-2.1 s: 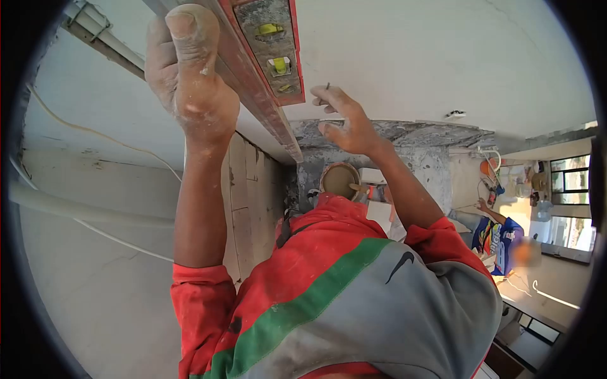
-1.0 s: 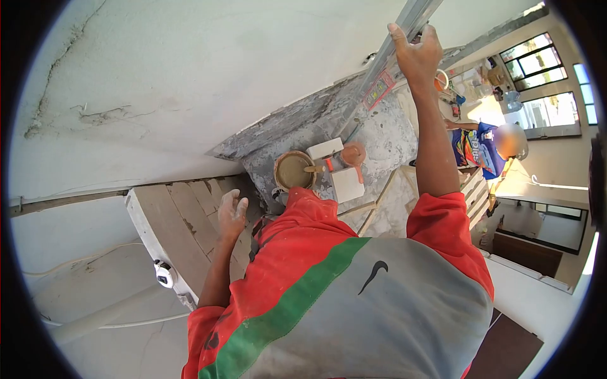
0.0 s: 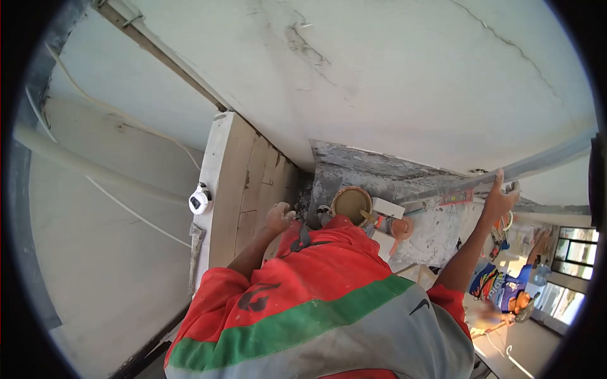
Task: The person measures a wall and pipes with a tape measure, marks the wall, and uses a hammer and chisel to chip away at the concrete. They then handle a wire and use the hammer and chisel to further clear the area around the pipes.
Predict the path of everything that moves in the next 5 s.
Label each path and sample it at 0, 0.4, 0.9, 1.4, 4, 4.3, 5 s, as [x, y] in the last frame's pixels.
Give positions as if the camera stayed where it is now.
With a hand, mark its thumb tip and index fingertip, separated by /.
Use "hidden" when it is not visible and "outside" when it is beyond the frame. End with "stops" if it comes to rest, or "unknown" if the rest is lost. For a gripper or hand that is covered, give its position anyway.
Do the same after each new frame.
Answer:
long aluminium straightedge with red level: [507, 173] [482, 189] [482, 189] [515, 122] hidden [552, 227] [552, 227]
small dark nail: hidden hidden [252, 206] [539, 135] hidden hidden hidden
left hand: [293, 214]/[287, 208] [295, 200]/[291, 189] [231, 212]/[228, 206] [374, 166]/[371, 148] unknown
right hand: [499, 170]/[515, 182] [340, 177]/[339, 163] [245, 211]/[245, 197] [504, 124]/[536, 127] unknown

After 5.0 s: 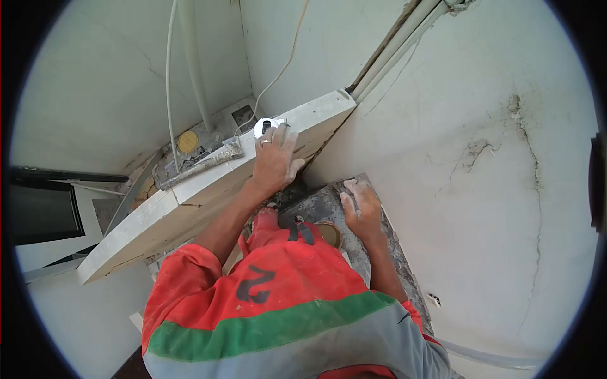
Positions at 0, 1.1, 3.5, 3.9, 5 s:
white tape measure: [269, 129] [365, 274] hidden hidden hidden
left hand: [300, 164]/[297, 137] [311, 218]/[305, 218] unknown
right hand: [346, 196]/[349, 185] [332, 213]/[331, 213] unknown

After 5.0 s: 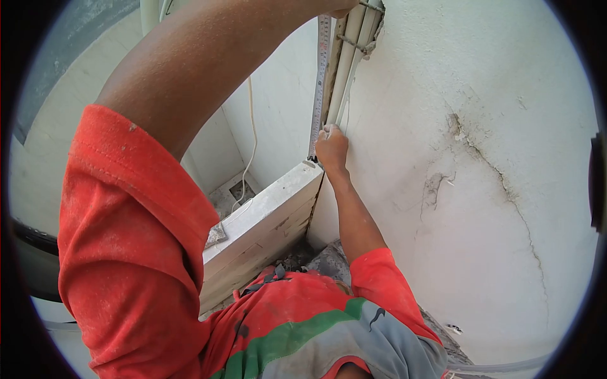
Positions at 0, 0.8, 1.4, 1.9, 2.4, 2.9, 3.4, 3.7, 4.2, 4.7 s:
white tape measure: hidden hidden hidden [242, 15] [154, 210] [211, 290] [222, 297] [223, 301] [223, 301] [223, 307]
small dark nail: hidden hidden hidden hidden hidden [319, 121] [315, 119] [316, 120] [316, 120] [307, 162]
left hand: [327, 5]/outside [324, 5]/outside [321, 10]/outside [255, 24]/[255, 14] [172, 218]/[152, 213] [223, 284]/[214, 283] [235, 289]/[228, 291] [235, 292]/[228, 293] [235, 292]/[228, 294] [236, 298]/[231, 301]

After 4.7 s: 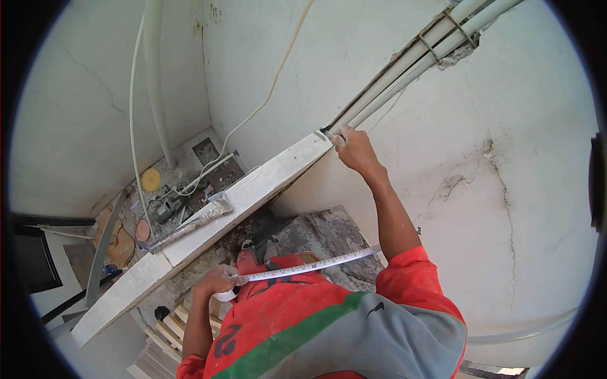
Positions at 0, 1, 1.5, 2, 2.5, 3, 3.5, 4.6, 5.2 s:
white tape measure: [225, 291] [262, 257] [280, 164] [284, 150] [282, 164] stops
cement-crusted hatchet hammer: [194, 224] [194, 224] [194, 224] [194, 224] [194, 224] [193, 231] [277, 197] [353, 224] [352, 222]
small dark nail: [343, 138] [338, 167] [335, 179] [312, 199] [260, 238] [205, 278] [214, 216] [347, 91] [346, 91]
left hand: [246, 281]/[236, 283] [284, 244]/[275, 234] [296, 168]/[282, 157] [300, 158]/[288, 144] [219, 250]/[218, 244] [206, 281]/[211, 284] [232, 227]/[231, 222] [346, 93]/[345, 93] [346, 94]/[345, 95]
right hand: [341, 138]/[342, 139] [267, 212]/[267, 212] [336, 183]/[332, 184] [313, 205]/[311, 206] [224, 225]/[224, 216] [191, 226]/[193, 224] [283, 205]/[276, 180] [346, 238]/[351, 233] [345, 237]/[350, 232]

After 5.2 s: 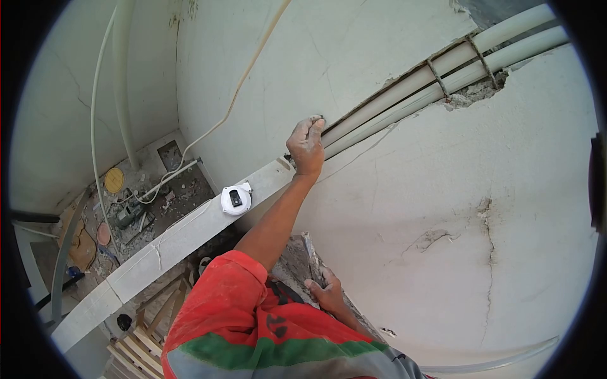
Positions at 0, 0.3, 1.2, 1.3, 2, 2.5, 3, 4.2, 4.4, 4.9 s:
cement-crusted hatchet hammer: [315, 263] [316, 257] [330, 161] [327, 168] [324, 164] [326, 169] [331, 158] [326, 164] [333, 158] [328, 163]
right hand: [306, 282]/[312, 274] [308, 275]/[313, 266] [334, 194]/[349, 194] [332, 197]/[347, 196] [331, 192]/[348, 192] [335, 190]/[353, 191] [334, 187]/[352, 190] [332, 191]/[348, 193] [334, 186]/[350, 190] [334, 186]/[351, 188]

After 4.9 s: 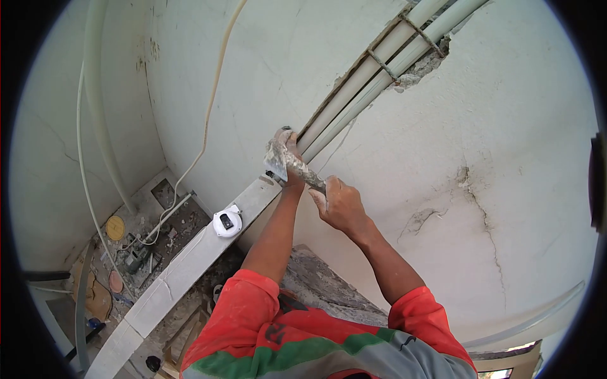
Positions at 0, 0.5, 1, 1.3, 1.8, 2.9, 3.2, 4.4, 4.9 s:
cement-crusted hatchet hammer: [302, 171] [302, 167] [294, 195] [294, 186] [305, 171] [281, 255] [232, 264] [222, 244] [258, 221]
thin white string: [168, 286] [168, 286] [168, 286] [168, 286] [168, 286] [168, 286] [163, 280] [216, 270] [237, 252]
left hand: [294, 135]/[291, 135] [292, 135]/[289, 133] [295, 137]/[293, 134] [295, 135]/[295, 135] [294, 135]/[292, 135] [235, 253]/[228, 242] [172, 284]/[159, 271] [212, 265]/[215, 259] [232, 257]/[232, 251]
right hand: [310, 190]/[329, 190] [307, 193]/[326, 192] [309, 197]/[327, 197] [309, 198]/[327, 196] [309, 196]/[327, 197] [287, 277]/[298, 274] [247, 280]/[261, 272] [225, 273]/[223, 260] [239, 252]/[238, 256]

